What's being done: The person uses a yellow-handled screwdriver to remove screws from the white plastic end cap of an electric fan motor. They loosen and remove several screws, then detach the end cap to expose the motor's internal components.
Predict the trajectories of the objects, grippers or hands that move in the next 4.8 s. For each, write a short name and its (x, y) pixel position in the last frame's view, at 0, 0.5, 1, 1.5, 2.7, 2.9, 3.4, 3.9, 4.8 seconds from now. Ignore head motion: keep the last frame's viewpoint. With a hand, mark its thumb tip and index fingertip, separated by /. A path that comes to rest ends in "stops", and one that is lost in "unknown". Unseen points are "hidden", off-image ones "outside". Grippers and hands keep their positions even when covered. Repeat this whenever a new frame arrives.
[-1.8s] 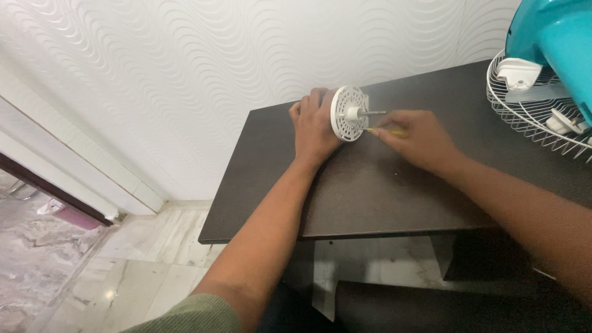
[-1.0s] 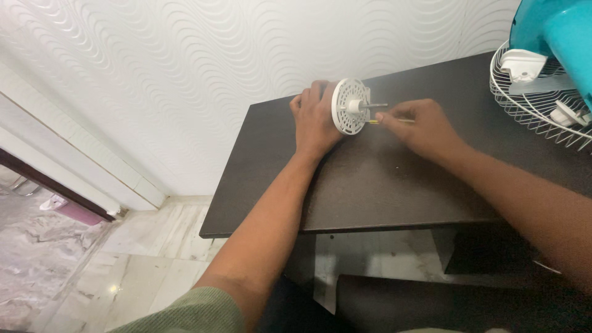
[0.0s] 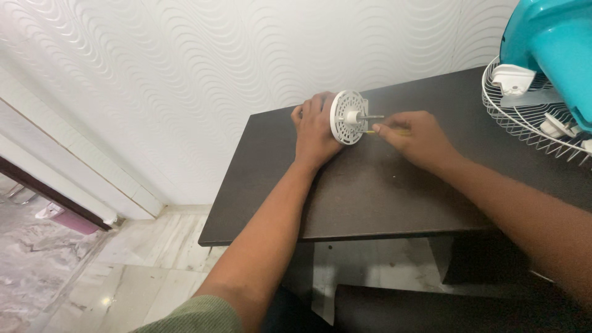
left hand: (356, 132)/(340, 96) (354, 140)/(342, 101) (353, 141)/(342, 103) (355, 137)/(339, 100) (355, 144)/(343, 105) stops
right hand: (377, 134)/(384, 132) (378, 138)/(386, 135) (378, 142)/(388, 138) (380, 138)/(390, 127) (386, 141)/(389, 137) (384, 142)/(390, 140) (385, 145)/(391, 139) (386, 146)/(392, 141) (386, 141)/(396, 142)

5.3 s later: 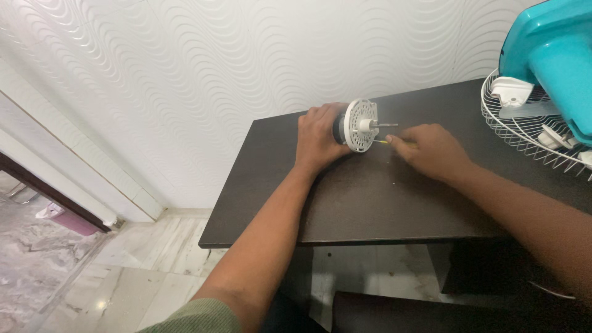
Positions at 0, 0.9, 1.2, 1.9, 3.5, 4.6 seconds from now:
yellow-handled screwdriver: (387, 142) (398, 141) (391, 142) (398, 142) (394, 142) (400, 142)
right hand: (389, 143)/(402, 148) (394, 146)/(398, 138) stops

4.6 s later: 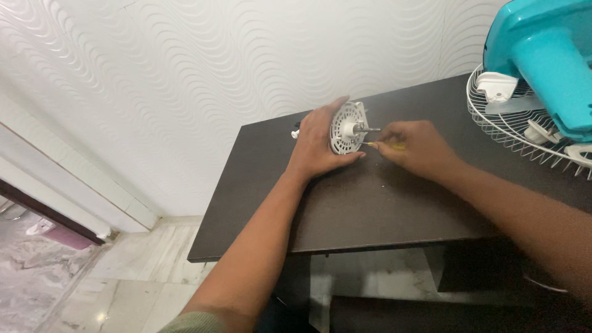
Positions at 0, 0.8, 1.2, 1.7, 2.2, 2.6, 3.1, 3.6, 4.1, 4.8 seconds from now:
left hand: (363, 155)/(344, 97) (352, 150)/(344, 98) (349, 145)/(343, 97) (349, 143)/(338, 95) (348, 143)/(338, 95) (348, 138)/(332, 96) (344, 142)/(335, 106) (346, 142)/(336, 106) stops

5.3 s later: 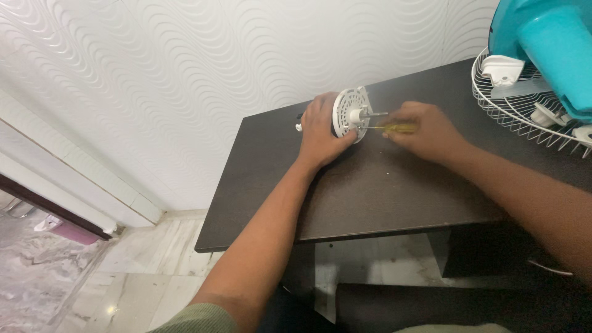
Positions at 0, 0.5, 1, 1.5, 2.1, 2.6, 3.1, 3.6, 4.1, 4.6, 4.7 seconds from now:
yellow-handled screwdriver: (390, 129) (389, 127) (389, 128) (388, 129) (388, 129) (388, 130) (410, 102) (386, 116) stops
left hand: (354, 133)/(342, 96) (354, 134)/(342, 96) (354, 133)/(341, 95) (354, 133)/(341, 96) (354, 133)/(341, 96) (354, 133)/(342, 96) (356, 146)/(346, 93) (361, 137)/(346, 95) (359, 143)/(351, 82) (358, 133)/(348, 82) (356, 132)/(348, 82)
right hand: (385, 137)/(384, 127) (384, 136)/(385, 127) (384, 132)/(390, 126) (382, 134)/(388, 127) (384, 136)/(387, 128) (381, 136)/(383, 129) (396, 116)/(399, 108) (372, 126)/(378, 125) (366, 129)/(373, 125) stops

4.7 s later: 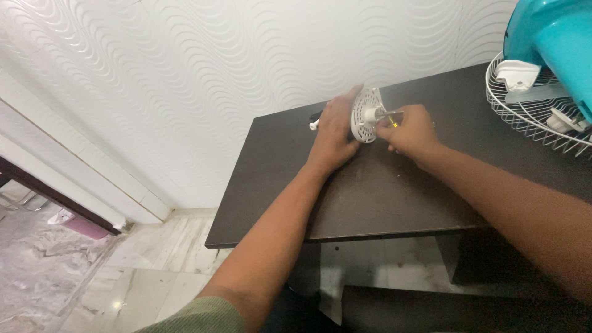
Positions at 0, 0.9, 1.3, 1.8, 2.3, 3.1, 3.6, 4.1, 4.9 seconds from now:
yellow-handled screwdriver: (393, 122) (404, 128) (404, 129) (405, 129) (407, 130) (406, 133) (402, 139) (407, 133) (406, 131)
right hand: (376, 131)/(381, 127) (407, 129)/(407, 125) (407, 130)/(409, 127) (408, 127)/(410, 126) (403, 131)/(404, 126) (399, 134)/(406, 130) (388, 142)/(402, 137) (395, 137)/(407, 131) (399, 133)/(405, 128)

